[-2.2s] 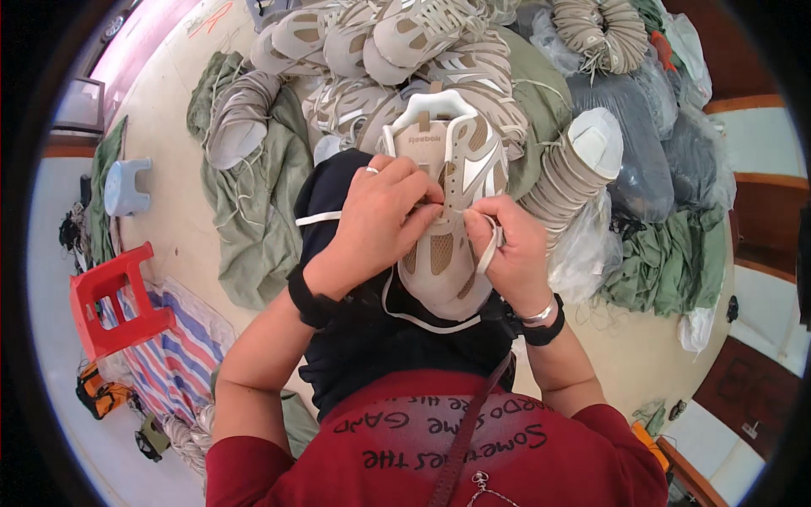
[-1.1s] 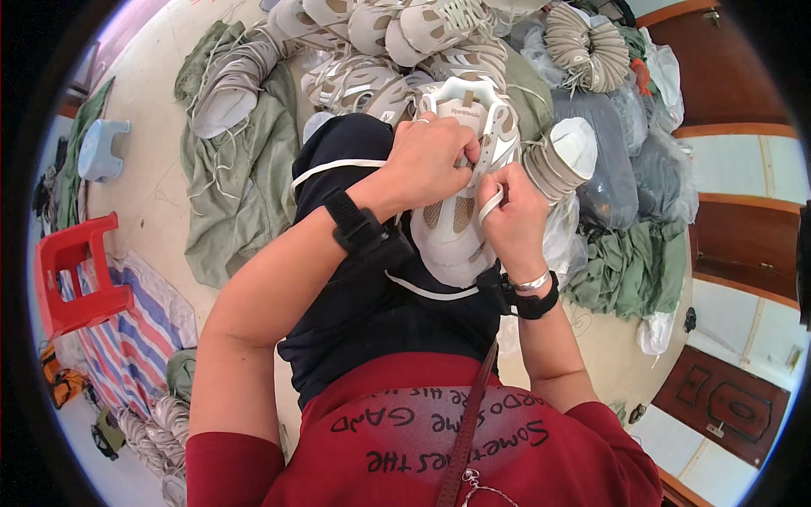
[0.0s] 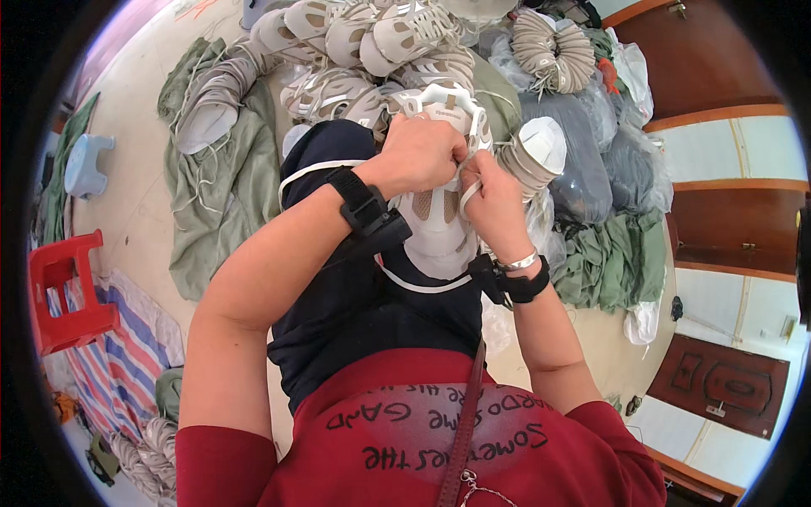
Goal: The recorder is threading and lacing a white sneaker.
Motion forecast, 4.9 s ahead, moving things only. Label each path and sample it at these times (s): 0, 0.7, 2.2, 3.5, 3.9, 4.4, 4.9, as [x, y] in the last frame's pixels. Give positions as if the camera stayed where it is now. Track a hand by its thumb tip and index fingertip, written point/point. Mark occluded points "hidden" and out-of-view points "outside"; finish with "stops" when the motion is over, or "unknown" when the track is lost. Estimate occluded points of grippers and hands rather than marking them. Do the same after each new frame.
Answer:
white and beige sneaker: [442, 184] [429, 186] [427, 176] [424, 172] [429, 175] stops
white flat shoelace: [457, 177] [445, 177] [426, 168] [414, 165] [420, 170] [423, 164] [424, 162]
left hand: [446, 165]/[453, 159] [431, 162]/[438, 157] [200, 133]/[196, 138] [370, 146]/[368, 137] [396, 157]/[387, 153] [392, 160]/[382, 157] [380, 156]/[367, 158]
right hand: [468, 173]/[471, 175] [459, 177]/[460, 178] [550, 141]/[510, 140] [449, 194]/[449, 173] [441, 183]/[445, 180] [525, 139]/[503, 114] [593, 158]/[593, 126]

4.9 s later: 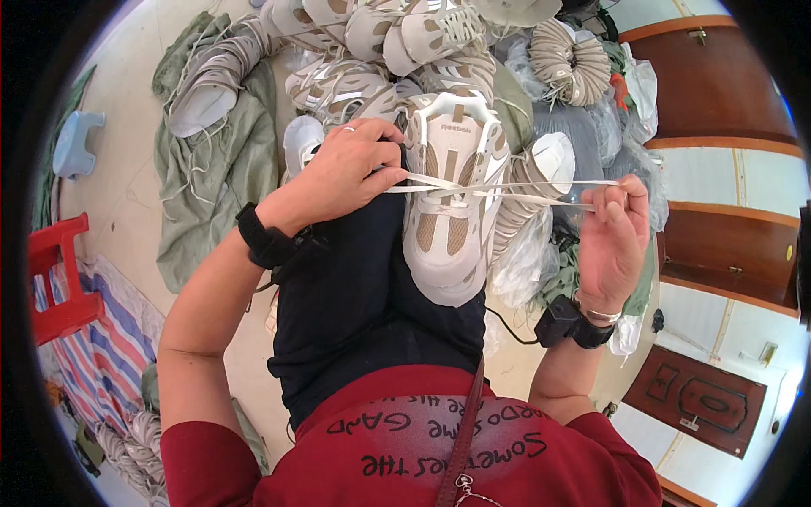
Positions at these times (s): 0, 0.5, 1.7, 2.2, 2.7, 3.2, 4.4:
left hand: [398, 171]/[383, 171] [398, 173]/[384, 172] [257, 136]/[248, 139] [171, 140]/[165, 145] [167, 128]/[160, 129] [400, 177]/[405, 159] [429, 180]/[409, 178]
right hand: [623, 212]/[627, 177] [578, 215]/[585, 192] [551, 223]/[547, 222] [481, 202]/[489, 197] [479, 204]/[478, 181] [470, 210]/[481, 196] [482, 207]/[480, 176]

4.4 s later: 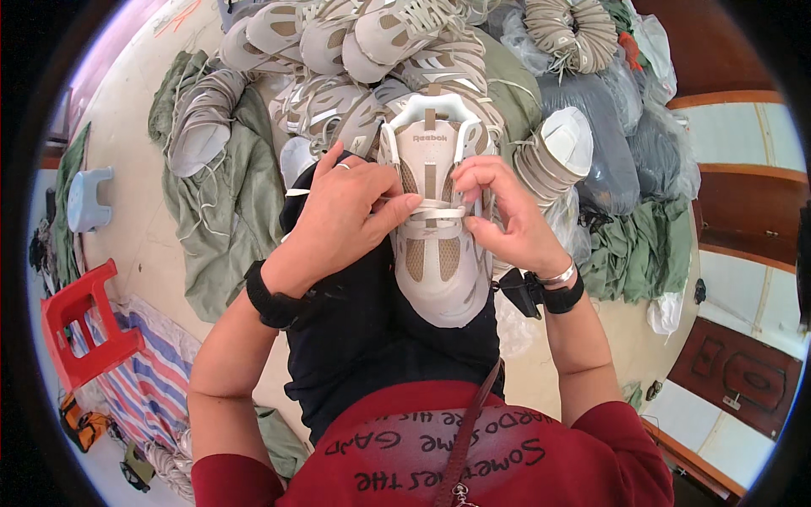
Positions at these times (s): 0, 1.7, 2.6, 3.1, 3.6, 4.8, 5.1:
white and beige sneaker: [437, 208] [444, 215] [453, 214] [460, 222] [463, 230] [472, 220] [471, 218]
white flat shoelace: [435, 212] [373, 207] [401, 203] [351, 208] [326, 235] [442, 241] [441, 225]
left hand: [407, 203]/[387, 203] [122, 294]/[128, 310] [130, 325]/[133, 323] [76, 296]/[76, 282] [73, 260]/[76, 270] [444, 223]/[435, 239] [413, 192]/[405, 188]
right hand: [472, 224]/[463, 189] [480, 201]/[473, 190] [494, 194]/[488, 181] [453, 205]/[445, 192] [453, 258]/[455, 247] [461, 220]/[460, 210] [479, 201]/[466, 196]

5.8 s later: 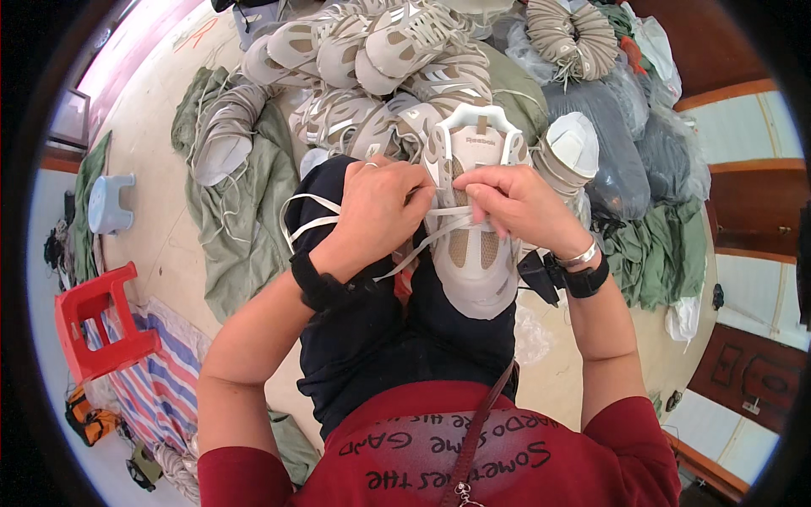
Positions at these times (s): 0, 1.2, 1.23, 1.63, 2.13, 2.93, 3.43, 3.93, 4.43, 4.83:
white and beige sneaker: [478, 210] [473, 211] [473, 211] [470, 209] [457, 210] stops
white flat shoelace: [450, 218] [441, 222] [441, 221] [436, 221] [442, 206] [453, 202] [460, 197] [449, 199] [440, 193] [428, 194]
left hand: [428, 191]/[419, 191] [428, 204]/[432, 178] [428, 204]/[431, 178] [425, 204]/[429, 177] [408, 198]/[410, 182] [417, 223]/[415, 211] [456, 221]/[446, 212] [412, 203]/[402, 215] [389, 149]/[386, 178] [381, 150]/[383, 178]
right hand: [476, 190]/[461, 194] [454, 200]/[448, 203] [453, 200]/[450, 203] [446, 199]/[449, 202] [623, 172]/[610, 155] [532, 187]/[534, 162] [486, 188]/[493, 179] [482, 192]/[483, 182] [495, 195]/[488, 187] [459, 217]/[464, 209]

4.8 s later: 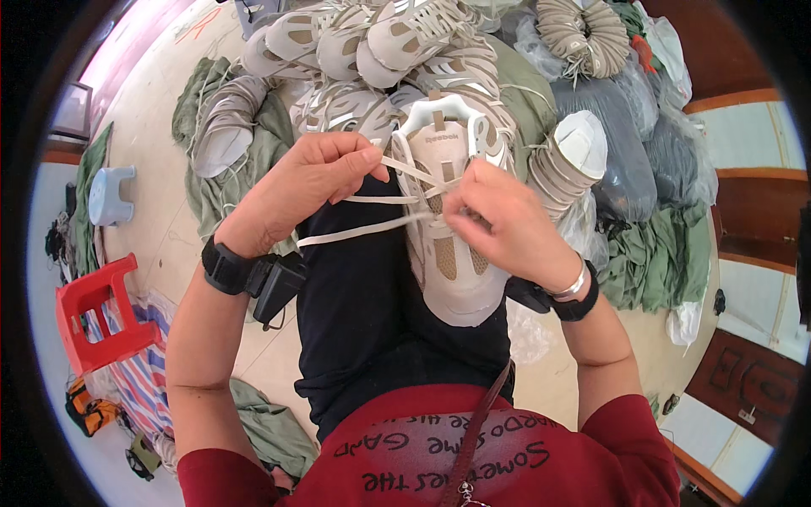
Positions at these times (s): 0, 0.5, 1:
white flat shoelace: [427, 196] [441, 198] [445, 196]
left hand: [378, 150]/[379, 178] [370, 179]/[366, 200] [384, 218]/[388, 193]
right hand: [459, 220]/[465, 212] [568, 162]/[559, 151] [653, 147]/[648, 132]

